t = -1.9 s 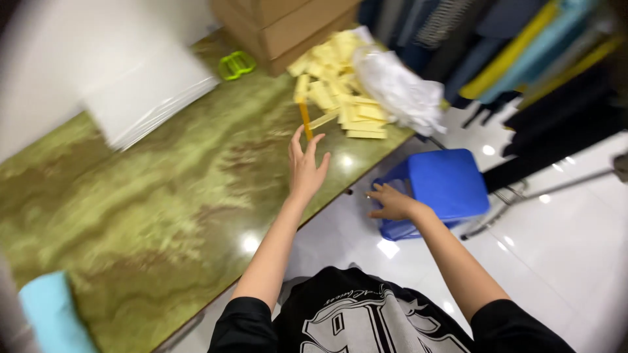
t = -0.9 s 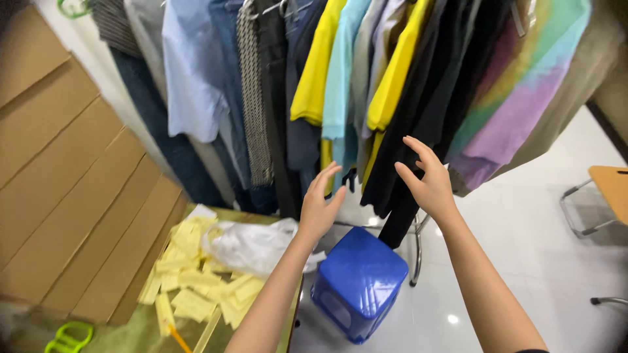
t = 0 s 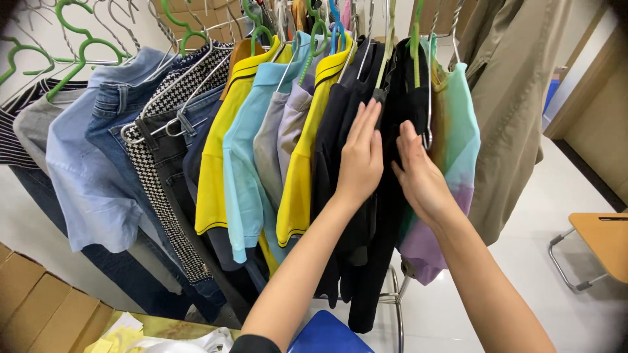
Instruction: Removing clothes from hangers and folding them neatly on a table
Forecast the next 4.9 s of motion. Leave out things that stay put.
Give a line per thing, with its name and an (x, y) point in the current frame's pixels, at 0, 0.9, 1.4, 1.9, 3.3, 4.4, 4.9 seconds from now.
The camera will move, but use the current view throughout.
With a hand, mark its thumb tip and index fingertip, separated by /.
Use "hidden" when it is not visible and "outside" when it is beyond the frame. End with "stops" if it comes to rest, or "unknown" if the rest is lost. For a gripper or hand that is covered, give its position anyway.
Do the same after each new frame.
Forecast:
dark gray printed T-shirt: (368, 201) (368, 188) (365, 205) (355, 223) outside outside outside
pale green plastic hanger: (386, 57) (382, 55) (383, 102) (410, 93) hidden hidden hidden
left hand: (376, 130)/(379, 103) (375, 133)/(361, 139) (369, 169)/(358, 179) (358, 175)/(359, 185) outside outside outside
right hand: (418, 138)/(406, 122) (364, 97)/(360, 77) (384, 68)/(370, 60) (431, 65)/(403, 63) outside outside outside

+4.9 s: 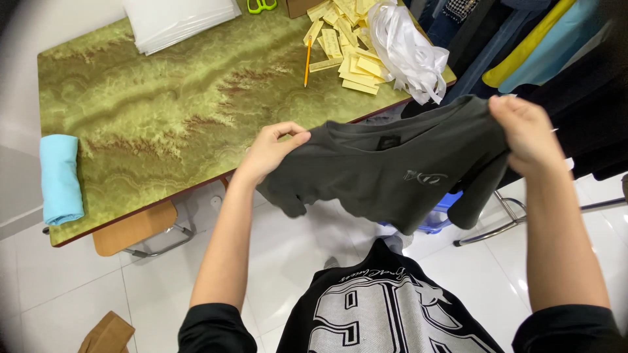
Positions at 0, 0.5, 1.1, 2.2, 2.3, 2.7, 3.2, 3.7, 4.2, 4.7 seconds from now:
dark gray printed T-shirt: (388, 172) (368, 164) (363, 174) (387, 159) (389, 159) (398, 163) (400, 152) (419, 145) (387, 143) (299, 142)
left hand: (308, 134)/(308, 142) (359, 135)/(364, 138) (361, 138)/(365, 140) (368, 147)/(359, 133) (365, 142)/(361, 131) (376, 140)/(375, 129) (354, 168)/(355, 165) (325, 169)/(328, 164) (269, 155)/(271, 153) (203, 178)/(200, 183)
right hand: (489, 102)/(482, 109) (388, 141)/(383, 151) (369, 138)/(371, 146) (385, 109)/(399, 92) (387, 115)/(400, 97) (388, 124)/(397, 107) (403, 104)/(421, 89) (482, 70)/(495, 60) (463, 84)/(474, 77) (372, 50)/(373, 46)

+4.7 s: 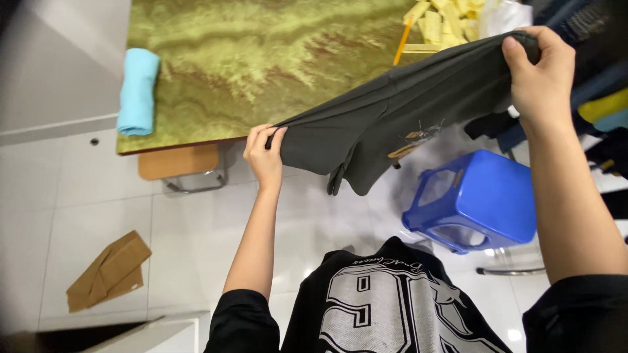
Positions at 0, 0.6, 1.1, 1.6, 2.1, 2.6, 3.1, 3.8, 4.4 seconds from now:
dark gray printed T-shirt: (392, 118) (302, 64) (259, 32) (264, 63) (269, 65) (250, 46) (272, 49) (278, 62) (285, 71)
left hand: (283, 128)/(279, 131) (205, 122)/(199, 121) (171, 66)/(173, 73) (185, 68)/(179, 77) (201, 85)/(194, 77) (200, 61)/(181, 36) (265, 63)/(259, 28) (243, 103)/(239, 93) (232, 39)/(228, 35)
right hand: (508, 40)/(511, 36) outside outside (265, 2)/outside (236, 35)/(229, 25) (234, 29)/(229, 20) (282, 35)/(282, 45) (277, 67)/(295, 47) (297, 9)/(310, 3)

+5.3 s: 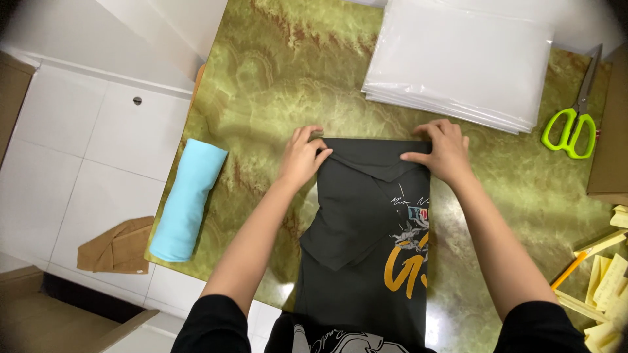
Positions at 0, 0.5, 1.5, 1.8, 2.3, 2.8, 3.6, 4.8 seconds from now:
dark gray printed T-shirt: (371, 221) (371, 231) (368, 248) (367, 246) (368, 268) (366, 275) (354, 274) (355, 275)
left hand: (329, 152)/(323, 149) (328, 166)/(328, 164) (327, 208)/(330, 198) (332, 199)/(334, 173) (322, 233)/(325, 230) (320, 242)/(325, 209) (313, 243)/(319, 233) (308, 243)/(317, 228)
right hand: (410, 153)/(420, 143) (422, 175)/(417, 167) (415, 217)/(419, 210) (410, 214)/(414, 183) (415, 245)/(416, 236) (404, 251)/(409, 226) (402, 259)/(406, 247) (397, 253)/(411, 235)

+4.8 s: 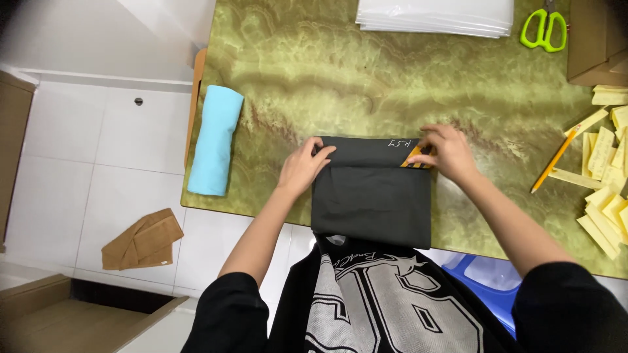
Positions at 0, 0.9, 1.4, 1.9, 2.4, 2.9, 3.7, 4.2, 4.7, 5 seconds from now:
dark gray printed T-shirt: (373, 184) (369, 191) (370, 195) (372, 179) (370, 181) (375, 173) (379, 169) (347, 155) (266, 135) (251, 136)
left hand: (327, 162)/(333, 147) (319, 175)/(324, 165) (341, 174)/(341, 140) (332, 162)/(344, 134) (336, 159)/(333, 144) (353, 174)/(348, 145) (354, 191)/(345, 158) (319, 193)/(325, 165) (263, 183)/(249, 156) (252, 181)/(237, 157)
right hand: (407, 160)/(417, 141) (411, 180)/(406, 161) (398, 188)/(402, 153) (414, 159)/(403, 135) (404, 167)/(407, 138) (403, 181)/(407, 152) (412, 174)/(406, 151) (374, 171)/(377, 140) (346, 175)/(344, 151) (345, 176)/(343, 151)

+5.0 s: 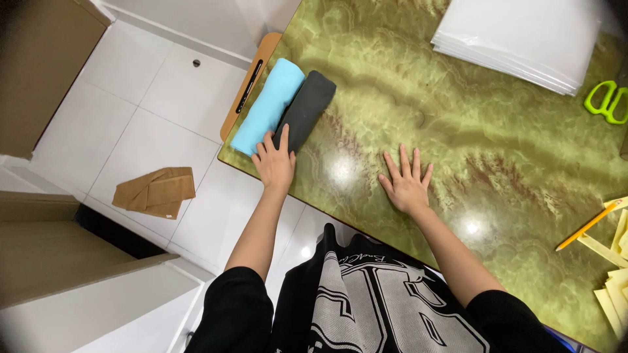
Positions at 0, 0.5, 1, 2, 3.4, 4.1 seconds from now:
dark gray printed T-shirt: (304, 111) (293, 124) (293, 124) (293, 124) hidden hidden
left hand: (290, 153)/(286, 125) (345, 168)/(352, 152) (376, 173)/(377, 149) (381, 191)/(382, 170) unknown
right hand: (378, 175)/(384, 152) (394, 178)/(402, 153) (428, 197)/(446, 177) (424, 245)/(447, 235) unknown

